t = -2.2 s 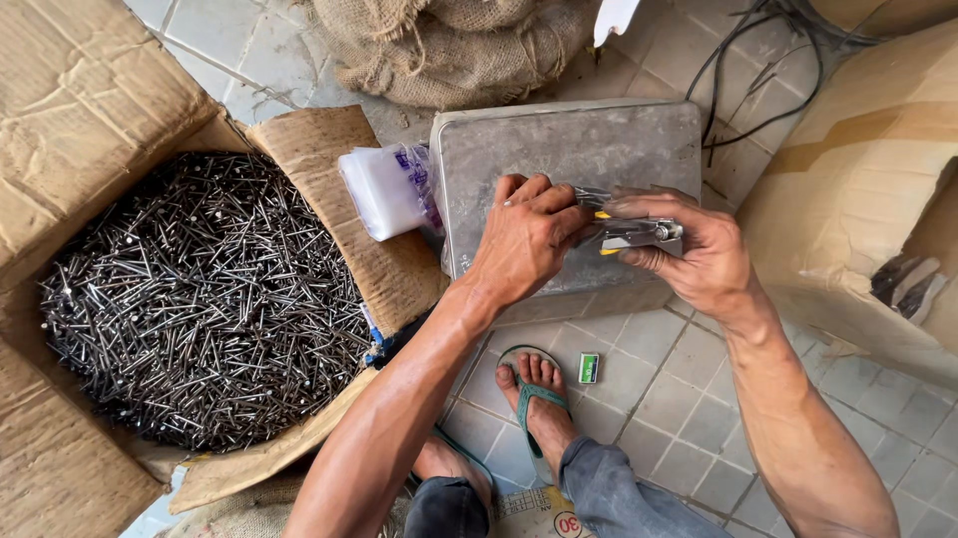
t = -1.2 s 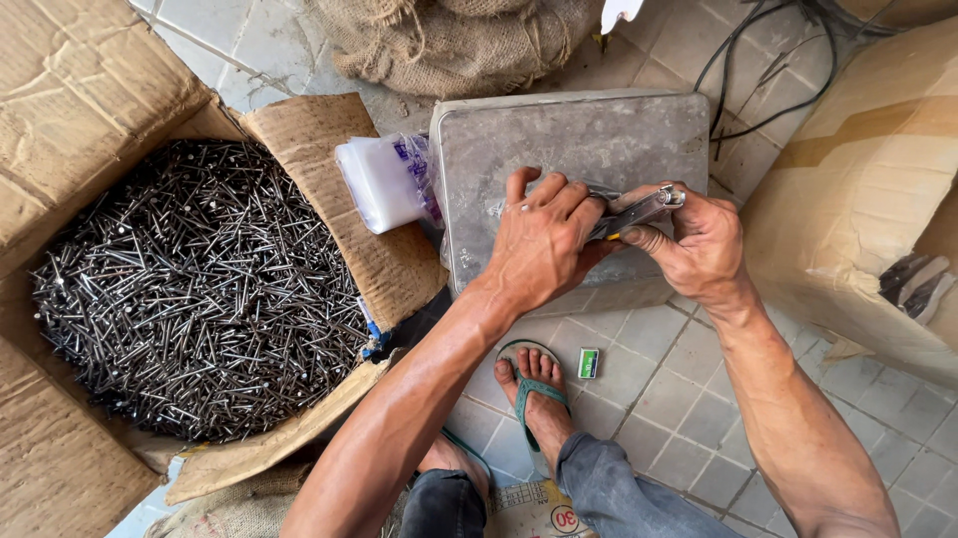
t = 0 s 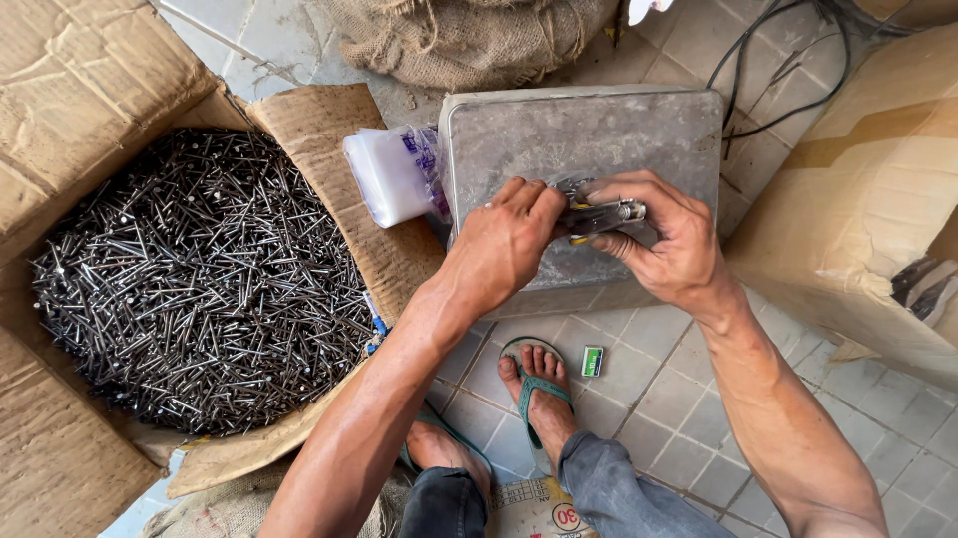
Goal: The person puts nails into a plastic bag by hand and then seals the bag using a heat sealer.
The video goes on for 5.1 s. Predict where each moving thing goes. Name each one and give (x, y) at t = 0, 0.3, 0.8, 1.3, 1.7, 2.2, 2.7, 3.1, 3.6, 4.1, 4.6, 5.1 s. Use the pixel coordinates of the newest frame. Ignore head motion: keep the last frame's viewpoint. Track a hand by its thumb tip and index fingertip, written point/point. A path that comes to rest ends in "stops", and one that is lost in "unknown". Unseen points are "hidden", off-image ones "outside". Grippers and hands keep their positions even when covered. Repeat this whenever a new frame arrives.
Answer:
metal stapler with yellow tips: (602, 218) (593, 217) (592, 216) (593, 211) (597, 212) (594, 217) (623, 195) (378, 234) (333, 229) (298, 226) stops
filled plastic bag of nails: (575, 197) (573, 196) (567, 200) (562, 202) (564, 201) (568, 201) (570, 211) (597, 208) (589, 213) (578, 202) (599, 228) (600, 274)
left hand: (556, 226)/(551, 216) (552, 228)/(562, 194) (545, 228)/(561, 182) (549, 227)/(561, 191) (547, 228)/(556, 194) (572, 248)/(558, 210) (572, 260)/(564, 194) (559, 245)/(554, 235) (575, 237)/(567, 226) (569, 223)/(567, 219) (574, 285)/(530, 167) (656, 326)/(569, 278)
right hand: (583, 241)/(591, 197) (574, 239)/(581, 199) (574, 240)/(579, 196) (574, 237)/(582, 190) (576, 235)/(585, 194) (573, 234)/(581, 202) (602, 212)/(605, 182) (388, 264)/(371, 232) (288, 271)/(266, 257) (595, 232)/(599, 210) (679, 215)/(670, 216) (634, 286)/(583, 260)

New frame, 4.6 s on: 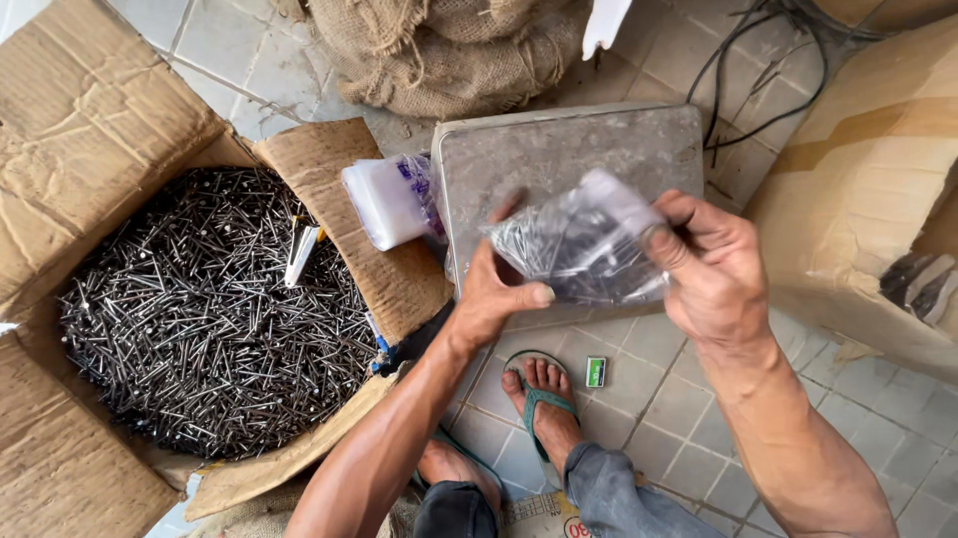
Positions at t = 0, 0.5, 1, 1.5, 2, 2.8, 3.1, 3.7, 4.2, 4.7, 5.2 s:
filled plastic bag of nails: (581, 244) (588, 288) (898, 343) outside (941, 227) hidden hidden hidden hidden hidden hidden
clear plastic bag: hidden hidden hidden hidden hidden hidden hidden (386, 183) (396, 180) (396, 194) (315, 306)
left hand: (559, 299)/(517, 190) (636, 334)/(555, 292) (703, 396)/(668, 322) (459, 386)/(435, 358) (437, 367)/(414, 343) (400, 316)/(377, 308) (383, 273)/(374, 253) (390, 250)/(400, 210) (392, 241)/(397, 218) (394, 234)/(400, 222) (314, 355)/(230, 231)
right hand: (653, 229)/(646, 229) (623, 298)/(574, 275) (872, 381)/(877, 318) outside (935, 233)/(952, 246) (518, 354)/(530, 336) (380, 232)/(397, 210) (409, 185)/(407, 185) (419, 191)/(423, 188) (419, 211)/(424, 219) (410, 286)/(406, 276)

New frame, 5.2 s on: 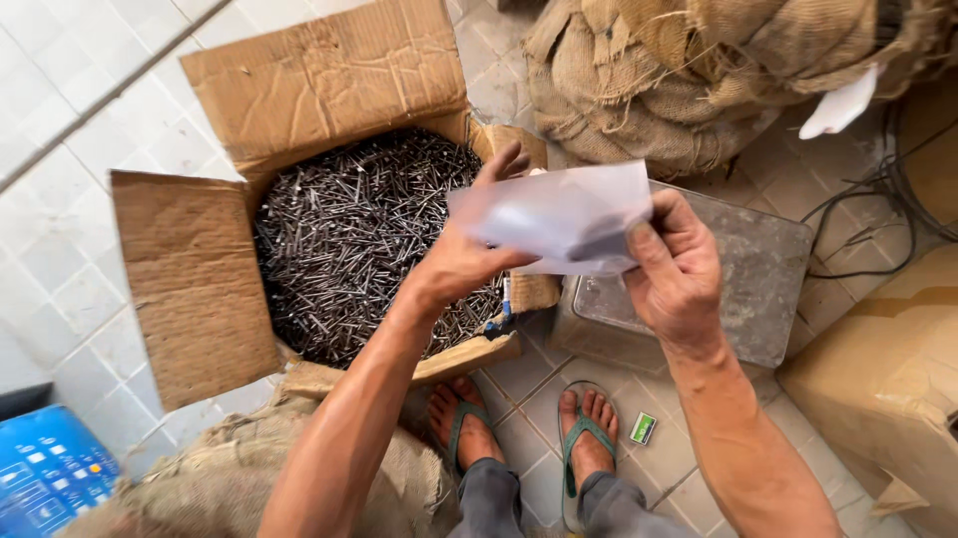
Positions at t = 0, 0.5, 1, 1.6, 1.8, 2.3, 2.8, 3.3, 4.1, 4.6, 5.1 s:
clear plastic bag: (557, 218) (462, 320) (417, 349) (371, 354) (359, 345) (323, 337) (299, 284) (273, 281) (318, 266) (323, 268) (327, 283)
left hand: (547, 249)/(517, 151) (461, 322)/(417, 235) (397, 317)/(392, 335) (370, 357)/(349, 334) (370, 375)/(340, 378) (363, 362)/(378, 360) (321, 310)/(313, 322) (300, 313)/(300, 324) (335, 303)/(329, 307) (348, 296)/(343, 296) (360, 297)/(363, 305)
right hand: (639, 225)/(634, 220) (533, 252)/(532, 240) (403, 295)/(426, 291) (369, 336)/(375, 327) (373, 359)/(396, 335) (393, 358)/(401, 338) (371, 288)/(360, 210) (394, 300)/(348, 229) (401, 277)/(382, 239) (400, 281)/(402, 251) (401, 257)/(384, 217)

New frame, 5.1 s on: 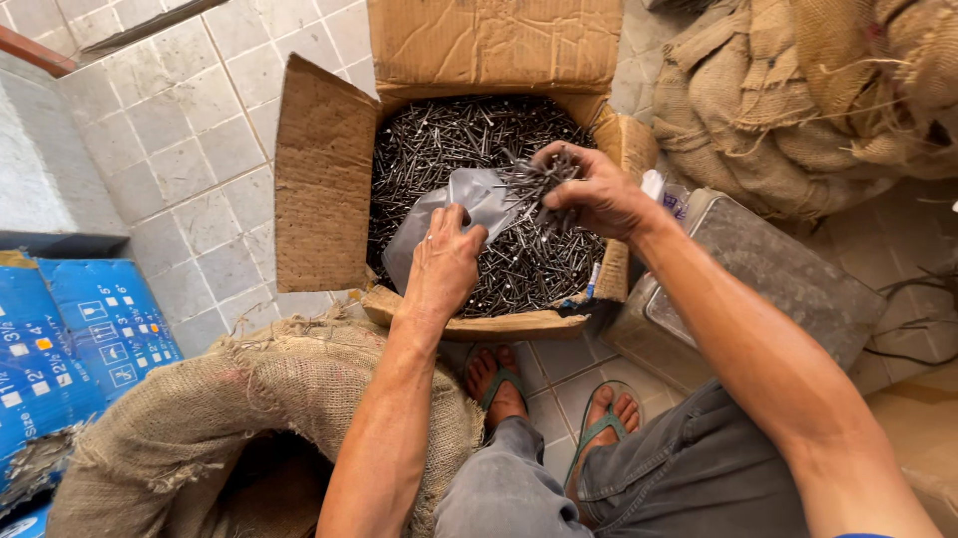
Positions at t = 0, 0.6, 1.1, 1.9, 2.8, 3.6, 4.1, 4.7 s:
clear plastic bag: (449, 220) (423, 233) (417, 244) (435, 258) (443, 271) (497, 248) (484, 247) (473, 234)
handful of nails: (539, 182) (510, 225) (516, 234) (514, 224) hidden hidden hidden hidden
left hand: (475, 241)/(474, 250) (478, 246)/(492, 259) (507, 256)/(504, 267) (501, 265)/(501, 274) (498, 276)/(500, 288) (487, 251)/(480, 260) (454, 266)/(444, 271) (435, 265)/(430, 270)
right hand: (540, 214)/(531, 173) (509, 231)/(500, 226) (503, 220)/(499, 221) (501, 212)/(496, 200) (499, 275)/(491, 272) (532, 225)/(530, 232) (504, 246)/(505, 241) (553, 265)/(503, 221)

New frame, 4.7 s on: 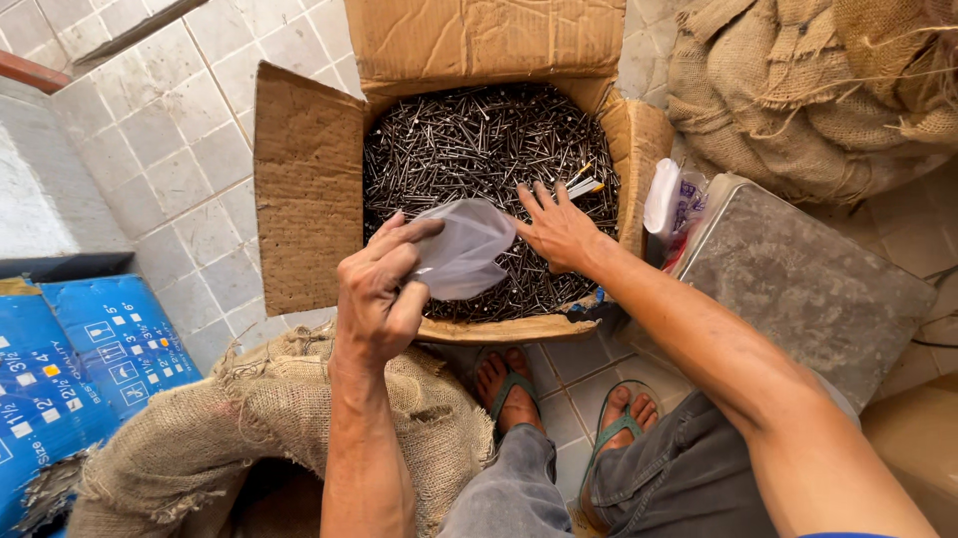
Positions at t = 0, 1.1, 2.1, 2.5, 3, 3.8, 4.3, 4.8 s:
clear plastic bag: (461, 248) (462, 215) (462, 228) (477, 254) (474, 239) (471, 236) (471, 231) (445, 232)
handful of nails: hidden hidden (477, 179) (500, 226) (496, 184) (478, 222) hidden hidden
left hand: (422, 285)/(416, 290) (450, 263)/(470, 263) (469, 253)/(485, 251) (469, 257)/(480, 263) (456, 255)/(466, 262) (467, 265)/(484, 265) (463, 231)/(455, 254) (420, 237)/(429, 217)
right hand: (560, 263)/(504, 218) (527, 229)/(514, 234) (471, 194)/(467, 168) (503, 237)/(477, 225) (485, 201)/(469, 185) (469, 245)/(472, 226) (488, 262)/(472, 250) (468, 255)/(471, 245)

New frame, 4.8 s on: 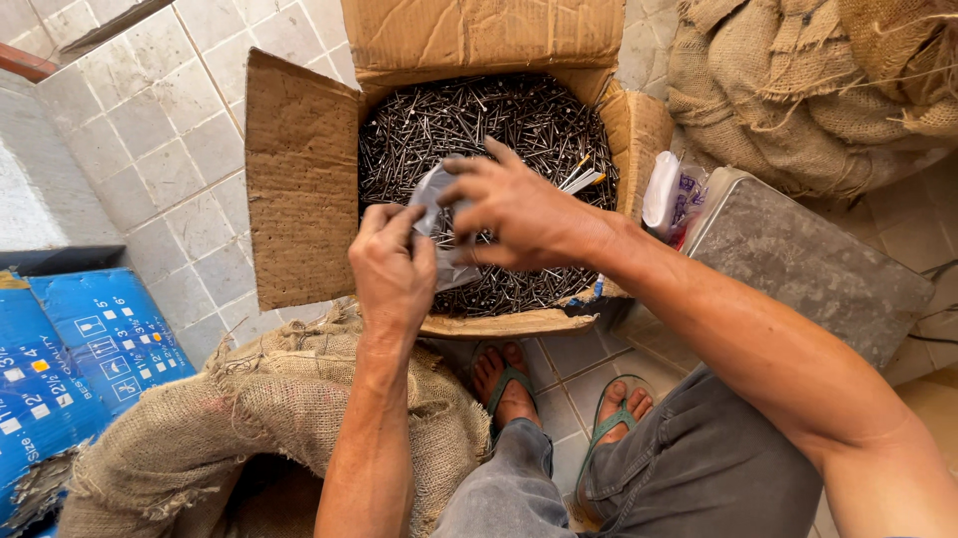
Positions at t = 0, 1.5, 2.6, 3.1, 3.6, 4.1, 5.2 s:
clear plastic bag: (442, 224) (454, 225) (463, 234) (461, 236) (449, 224) stops
handful of nails: hidden hidden (465, 171) (471, 225) hidden hidden hidden
left hand: (416, 230)/(425, 209) (425, 237)/(419, 194) (444, 228)/(439, 189) (444, 234)/(442, 189) (414, 238)/(412, 191) stops
right hand: (464, 248)/(468, 238) (519, 226)/(509, 224) (473, 186)/(486, 162) (484, 241)/(469, 230) (519, 178)/(501, 164) (485, 251)/(480, 195) (464, 229)/(479, 204)

